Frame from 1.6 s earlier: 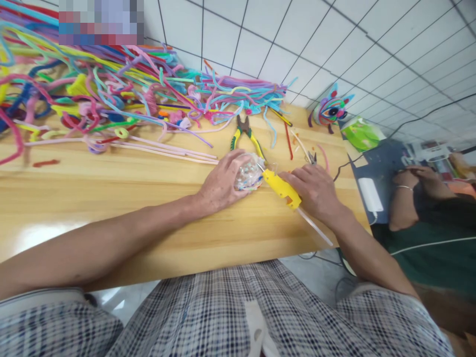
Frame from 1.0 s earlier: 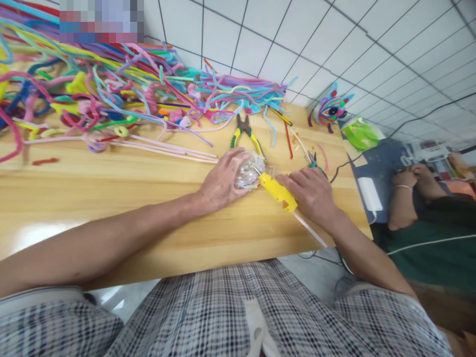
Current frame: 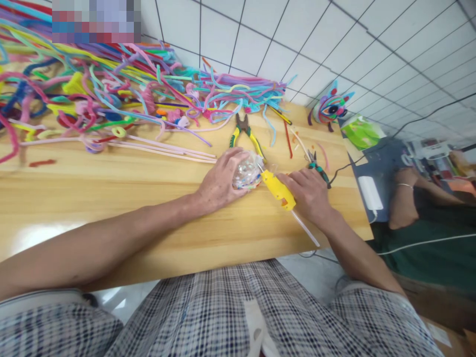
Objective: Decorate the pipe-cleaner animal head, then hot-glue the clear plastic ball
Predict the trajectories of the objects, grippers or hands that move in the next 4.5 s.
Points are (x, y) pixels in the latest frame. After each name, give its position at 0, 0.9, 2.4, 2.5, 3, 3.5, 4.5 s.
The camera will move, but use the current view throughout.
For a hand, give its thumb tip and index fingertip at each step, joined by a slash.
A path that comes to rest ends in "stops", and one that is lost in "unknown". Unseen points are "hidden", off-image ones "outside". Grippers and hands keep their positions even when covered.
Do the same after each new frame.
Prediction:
yellow hot glue gun: (278, 189) (278, 192) (278, 190) (277, 192) (278, 189) (272, 194) (271, 196)
right hand: (285, 182)/(275, 177) (288, 184)/(273, 179) (284, 182)/(276, 177) (283, 182)/(274, 177) (283, 183)/(275, 177) (279, 186)/(269, 181) (275, 191)/(269, 181)

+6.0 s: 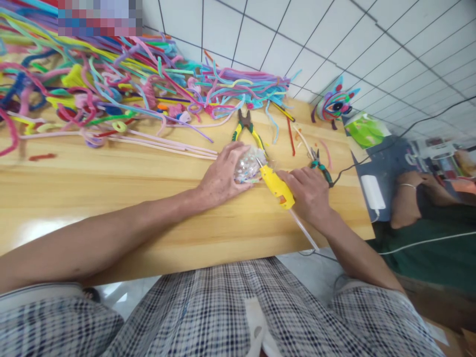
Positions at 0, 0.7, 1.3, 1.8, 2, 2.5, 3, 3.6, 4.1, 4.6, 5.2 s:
yellow hot glue gun: (277, 186) (280, 185) (280, 182) (280, 185) (295, 180) (311, 158) (308, 159) (283, 187) (282, 178) (271, 196) (276, 190)
right hand: (278, 182)/(276, 174) (283, 178)/(278, 172) (283, 179)/(277, 171) (283, 180)/(276, 173) (290, 179)/(284, 175) (295, 168)/(294, 166) (290, 170)/(294, 165) (282, 187)/(278, 170) (280, 179)/(277, 165) (275, 190)/(270, 177) (279, 187)/(271, 172)

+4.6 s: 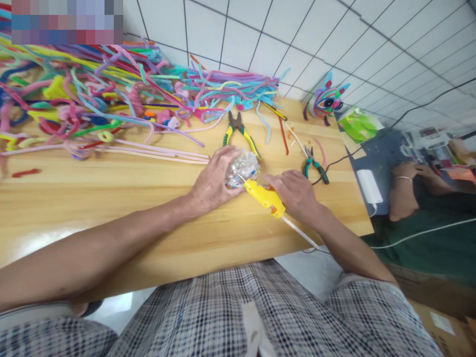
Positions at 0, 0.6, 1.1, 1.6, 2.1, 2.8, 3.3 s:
yellow hot glue gun: (266, 198) (271, 192) (275, 183) (276, 181) (273, 189) (275, 183) (265, 202)
right hand: (269, 192)/(263, 179) (274, 188)/(265, 174) (275, 183)/(269, 168) (275, 181)/(269, 167) (267, 190)/(264, 175) (267, 185)/(265, 170) (269, 190)/(258, 179)

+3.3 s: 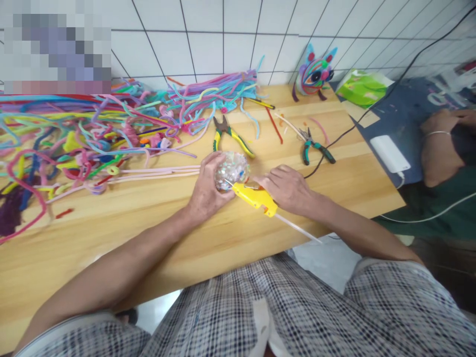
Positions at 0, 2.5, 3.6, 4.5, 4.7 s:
yellow hot glue gun: (256, 198) (346, 115) (342, 122) stops
left hand: (242, 189)/(226, 158) (238, 188)/(223, 156) stops
right hand: (263, 185)/(251, 176) (336, 122)/(339, 120) (258, 173)/(251, 149) (243, 190)/(242, 146) (238, 198)/(244, 147)

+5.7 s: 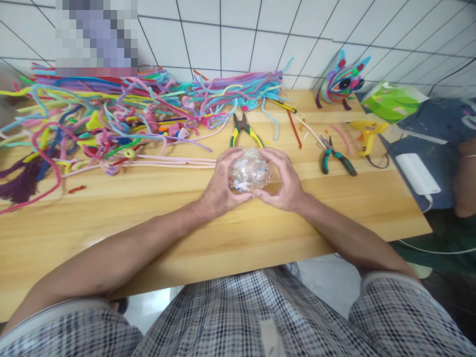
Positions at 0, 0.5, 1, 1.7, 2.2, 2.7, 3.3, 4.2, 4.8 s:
left hand: (259, 198)/(243, 155) (260, 205)/(242, 156) (255, 212)/(237, 155) (258, 208)/(244, 158) (259, 200)/(238, 153) (244, 180)/(233, 146) (247, 179)/(238, 151) (248, 181)/(240, 154) (248, 182)/(240, 155)
right hand: (250, 200)/(260, 153) (254, 203)/(268, 157) (259, 203)/(270, 140) (253, 206)/(267, 149) (251, 203)/(274, 144) (263, 175)/(261, 148) (257, 182)/(258, 150) (255, 185)/(256, 150) (255, 187)/(256, 152)

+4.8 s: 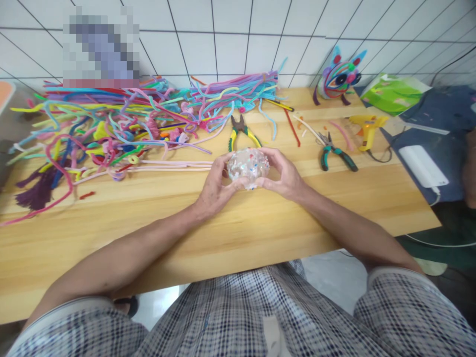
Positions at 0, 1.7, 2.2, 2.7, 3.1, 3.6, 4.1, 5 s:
yellow hot glue gun: (369, 126) hidden (377, 115) (313, 159) (277, 182) (278, 181) (276, 179) (283, 181)
left hand: (247, 181)/(238, 156) (254, 189)/(237, 151) stops

